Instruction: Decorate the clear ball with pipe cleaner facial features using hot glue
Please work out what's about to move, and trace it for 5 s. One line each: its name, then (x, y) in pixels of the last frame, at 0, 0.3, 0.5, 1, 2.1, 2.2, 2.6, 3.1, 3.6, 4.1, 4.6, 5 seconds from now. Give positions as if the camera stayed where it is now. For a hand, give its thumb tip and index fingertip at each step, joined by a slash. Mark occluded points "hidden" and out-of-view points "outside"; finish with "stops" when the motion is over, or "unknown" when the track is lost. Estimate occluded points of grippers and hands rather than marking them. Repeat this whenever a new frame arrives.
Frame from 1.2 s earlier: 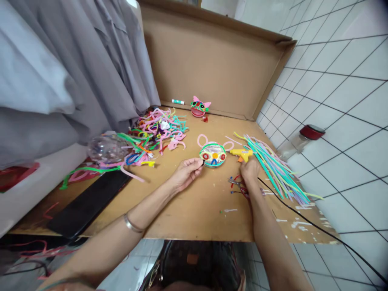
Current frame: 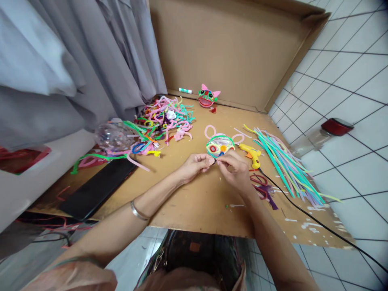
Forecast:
small black disc: (215, 160) (215, 160) (215, 161) (216, 160) (213, 160) (213, 160) (213, 160) (199, 171) (213, 158) (214, 159) (211, 162) (212, 157)
left hand: (216, 161)/(211, 167) (216, 162)/(211, 168) (216, 162)/(211, 168) (216, 160)/(211, 166) (215, 158)/(211, 164) (215, 157)/(210, 165) (197, 138)/(201, 146) (196, 137)/(200, 147) (209, 150)/(209, 158) (215, 157)/(211, 164) (212, 162)/(210, 165) (213, 156)/(210, 162)
right hand: (219, 162)/(214, 163) (219, 162)/(216, 165) (219, 163)/(216, 166) (220, 163)/(217, 167) (211, 163)/(213, 166) (212, 163)/(213, 164) (213, 163)/(213, 163) (199, 173)/(199, 174) (214, 162)/(212, 158) (214, 163)/(212, 160) (214, 166)/(210, 165) (217, 160)/(216, 150)

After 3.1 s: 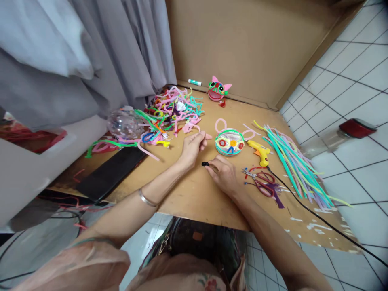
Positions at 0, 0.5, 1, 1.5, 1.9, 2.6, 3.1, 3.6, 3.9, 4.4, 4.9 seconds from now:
small black disc: (207, 164) (223, 152) (224, 154) (220, 156) (222, 151) (222, 156) (221, 158) (223, 152) stops
left hand: (208, 130)/(210, 140) (220, 144)/(218, 152) (226, 152)/(220, 159) (222, 156)/(219, 159) (223, 150)/(219, 156) (224, 155)/(215, 161) (226, 156)/(219, 161) (225, 149)/(219, 159) stops
right hand: (207, 166)/(206, 167) (223, 156)/(221, 152) (224, 157)/(221, 154) (223, 160)/(219, 159) (227, 155)/(227, 144) (223, 158)/(220, 158) (224, 160)/(219, 163) (226, 156)/(222, 154) (226, 156)/(225, 150) stops

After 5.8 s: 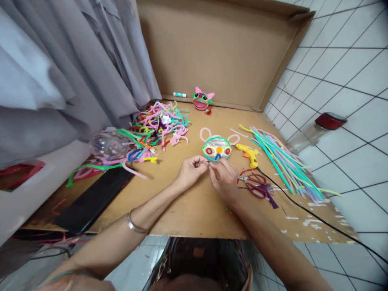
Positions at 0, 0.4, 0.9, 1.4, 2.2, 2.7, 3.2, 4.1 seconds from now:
small black disc: (209, 163) (209, 162) (211, 162) (212, 161) (211, 159) (213, 160) (209, 160) (208, 173)
left hand: (208, 166)/(206, 167) (209, 164)/(207, 167) (211, 163)/(211, 164) (211, 164)/(212, 164) (212, 163)/(210, 166) (213, 163)/(211, 167) (209, 160)/(208, 163) (194, 171)/(195, 168)
right hand: (212, 167)/(209, 170) (214, 166)/(209, 166) (215, 163)/(211, 162) (216, 161)/(214, 165) (213, 162)/(212, 162) (216, 162)/(215, 166) (217, 162)/(211, 159) (209, 174)/(211, 175)

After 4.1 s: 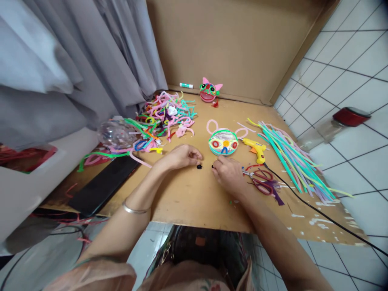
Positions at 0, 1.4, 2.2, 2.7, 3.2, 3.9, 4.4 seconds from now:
small black disc: (199, 167) (214, 154) (210, 166) (206, 165) stops
small white piece: hidden hidden hidden hidden hidden (210, 137) (194, 132)
left hand: (199, 163)/(200, 161) (217, 157)/(214, 155) (208, 166)/(212, 168) (164, 138)/(166, 138) unknown
right hand: (214, 167)/(216, 169) (255, 148)/(266, 149) (258, 148)/(265, 148) (265, 148)/(268, 144) (294, 179)/(288, 173) (258, 181)/(251, 174) (253, 176)/(255, 161)

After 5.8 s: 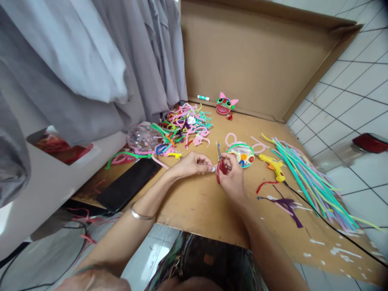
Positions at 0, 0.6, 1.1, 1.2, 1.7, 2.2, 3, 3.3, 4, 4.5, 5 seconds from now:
red-handled scissors: (221, 162) (213, 163) (208, 166) (207, 164) (207, 167) (211, 167) (218, 167) (224, 164) (213, 168) (231, 163) (234, 163)
small white piece: (214, 168) (211, 170) (207, 167) (208, 165) (206, 148) (206, 144) (209, 147) (202, 142) (207, 145) (217, 162) (220, 163)
left hand: (214, 171)/(212, 171) (210, 174)/(208, 174) (206, 169)/(203, 170) (206, 167)/(203, 168) (208, 151)/(202, 152) (207, 146)/(203, 149) (209, 149)/(207, 150) (203, 144)/(200, 145) (206, 147)/(203, 152) (215, 163)/(214, 165) (212, 157)/(210, 156)
right hand: (216, 167)/(218, 157) (214, 170)/(214, 159) (212, 172)/(211, 160) (211, 172)/(210, 160) (206, 173)/(208, 163) (203, 173)/(208, 165) (218, 163)/(210, 172) (224, 161)/(215, 161) (204, 171)/(206, 167) (219, 165)/(227, 157) (222, 165)/(229, 156)

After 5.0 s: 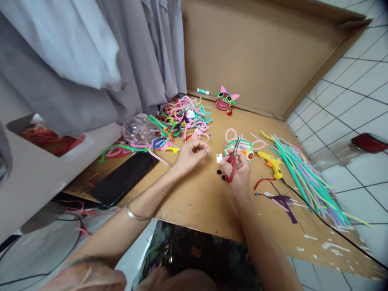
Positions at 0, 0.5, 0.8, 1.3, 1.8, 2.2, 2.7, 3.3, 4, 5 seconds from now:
red-handled scissors: (233, 159) (231, 160) (230, 161) (229, 160) (215, 167) stops
small white piece: (219, 158) (219, 159) (218, 160) (215, 153) (212, 146) (212, 146) (211, 147) (210, 145) stops
left hand: (211, 152)/(209, 152) (218, 162)/(215, 163) (217, 163)/(214, 165) (213, 157)/(211, 158) (213, 148)/(209, 154) (213, 150)/(211, 154) (212, 150)/(210, 153) (209, 149)/(209, 151) (211, 149)/(209, 153) (207, 150)/(206, 152)
right hand: (221, 161)/(229, 152) (220, 162)/(227, 153) (220, 164)/(226, 153) (217, 161)/(223, 153) (205, 165)/(207, 158) (208, 164)/(209, 158) (207, 165)/(209, 159) (205, 167)/(208, 163) (204, 167)/(206, 164) (204, 168)/(207, 166)

